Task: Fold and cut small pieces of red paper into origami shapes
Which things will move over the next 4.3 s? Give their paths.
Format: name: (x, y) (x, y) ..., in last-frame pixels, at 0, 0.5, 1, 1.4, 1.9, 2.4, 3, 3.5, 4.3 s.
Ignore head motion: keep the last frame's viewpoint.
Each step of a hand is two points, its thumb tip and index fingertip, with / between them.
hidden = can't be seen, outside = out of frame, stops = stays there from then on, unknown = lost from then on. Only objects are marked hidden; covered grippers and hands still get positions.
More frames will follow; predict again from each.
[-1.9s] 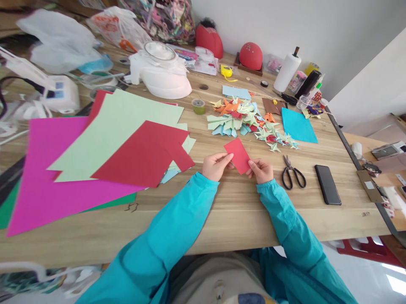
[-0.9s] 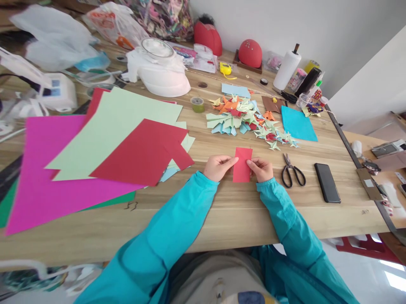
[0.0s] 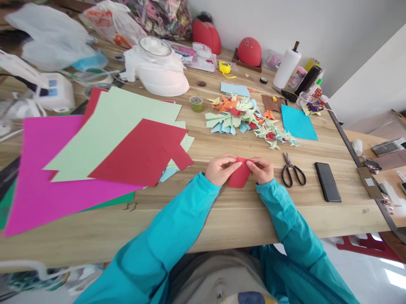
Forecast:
small red paper piece: (240, 173) (241, 175) (239, 175) (244, 152) (229, 159) (236, 169) (236, 170) (236, 176) (237, 181)
black scissors: (291, 170) (291, 170) (291, 170) (291, 170) (291, 170) (291, 170) (288, 169) (275, 180) (267, 192)
left hand: (242, 164)/(241, 165) (239, 161)/(239, 163) (236, 159)/(236, 165) (230, 151)/(233, 147) (234, 154)/(236, 156) (243, 164)/(243, 166) (243, 165)/(242, 168) (245, 173)/(244, 172) (246, 179)/(247, 179)
right hand: (247, 163)/(247, 163) (247, 163)/(246, 164) (246, 164)/(245, 164) (252, 160)/(247, 157) (234, 181)/(229, 177) (262, 160)/(260, 166) (287, 174)/(293, 169) (269, 182)/(265, 175) (260, 195)/(256, 190)

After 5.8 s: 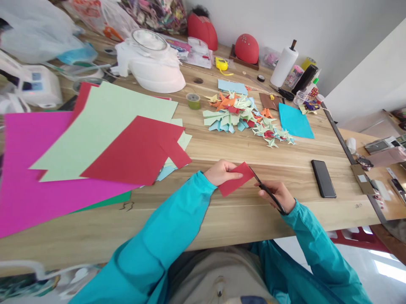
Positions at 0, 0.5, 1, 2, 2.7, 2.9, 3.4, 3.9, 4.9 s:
right hand: (257, 193)/(253, 187) (257, 193)/(254, 188) (258, 194)/(254, 188) (258, 194)/(255, 191) (264, 189)/(252, 188) (259, 190)/(250, 187) (255, 188)/(257, 196) (253, 189)/(251, 192) (252, 189)/(249, 188)

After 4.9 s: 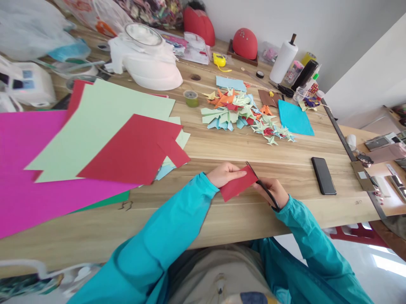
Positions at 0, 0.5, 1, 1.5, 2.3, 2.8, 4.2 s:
small red paper piece: (239, 183) (239, 183) (239, 184) (238, 175) (237, 166) (236, 167) (238, 175)
black scissors: (263, 186) (263, 186) (263, 186) (276, 171) (284, 160) (284, 165) (269, 184)
left hand: (249, 173)/(248, 181) (249, 173)/(248, 181) (249, 173)/(248, 181) (246, 165)/(247, 170) (239, 158)/(242, 159) (239, 158)/(243, 159) (243, 167)/(245, 170)
right hand: (251, 187)/(248, 186) (252, 187)/(248, 185) (252, 187)/(248, 185) (269, 168)/(274, 163) (284, 166)/(287, 161) (285, 170)/(288, 163) (261, 185)/(256, 179)

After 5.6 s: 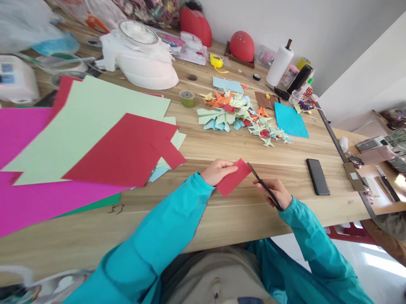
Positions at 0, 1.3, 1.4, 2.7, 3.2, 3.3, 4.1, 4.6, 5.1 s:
small red paper piece: (233, 177) (233, 178) (233, 178) (234, 170) (234, 157) (234, 161) (236, 164) (232, 160) (233, 156)
black scissors: (265, 186) (265, 187) (265, 187) (276, 163) (282, 170) stops
left hand: (239, 168)/(241, 172) (239, 169)/(240, 173) (239, 169)/(240, 174) (238, 161)/(239, 165) (225, 150)/(234, 151) (229, 154)/(235, 151) (235, 158)/(234, 153) (234, 159)/(230, 153) (230, 155)/(228, 147)
right hand: (257, 184)/(252, 183) (257, 186)/(253, 187) (257, 186)/(253, 188) (276, 168)/(278, 161) (237, 156)/(236, 156) (238, 156)/(241, 157) (235, 163)/(238, 168) (240, 159)/(236, 162) (237, 161)/(236, 158)

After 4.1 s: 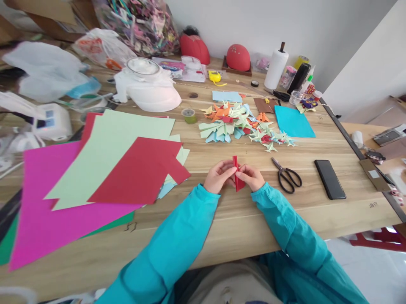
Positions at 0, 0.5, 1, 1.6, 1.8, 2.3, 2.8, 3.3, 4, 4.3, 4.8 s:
small red paper piece: (238, 174) (233, 170) (235, 165) (236, 169) (237, 169) (240, 178) (237, 171) (239, 168) (240, 171) (240, 169) (240, 177)
left hand: (236, 168)/(235, 162) (235, 169)/(232, 162) (231, 165)/(230, 157) (232, 168)/(231, 167) (229, 168)/(227, 153) (235, 180)/(244, 168) (233, 168)/(231, 165) (235, 170)/(232, 168) (232, 172)/(234, 167) (237, 171)/(238, 167) (240, 176)/(237, 179)
right hand: (236, 173)/(241, 177) (241, 168)/(239, 171) (239, 171)/(238, 167) (240, 171)/(237, 168) (241, 170)/(241, 165) (240, 171)/(243, 160) (244, 169)/(251, 157) (240, 169)/(239, 170) (242, 171)/(240, 169) (241, 173)/(237, 175) (238, 172)/(238, 170)

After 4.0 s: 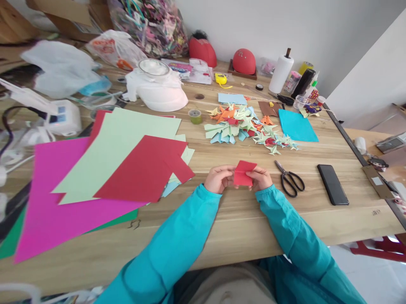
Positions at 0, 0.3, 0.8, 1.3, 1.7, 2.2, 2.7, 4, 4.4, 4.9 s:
left hand: (236, 173)/(238, 168) (241, 173)/(242, 169) (244, 178)/(241, 180) (243, 177)/(243, 178) (241, 173)/(239, 174) (241, 173)/(238, 174) (240, 173)/(240, 173) stops

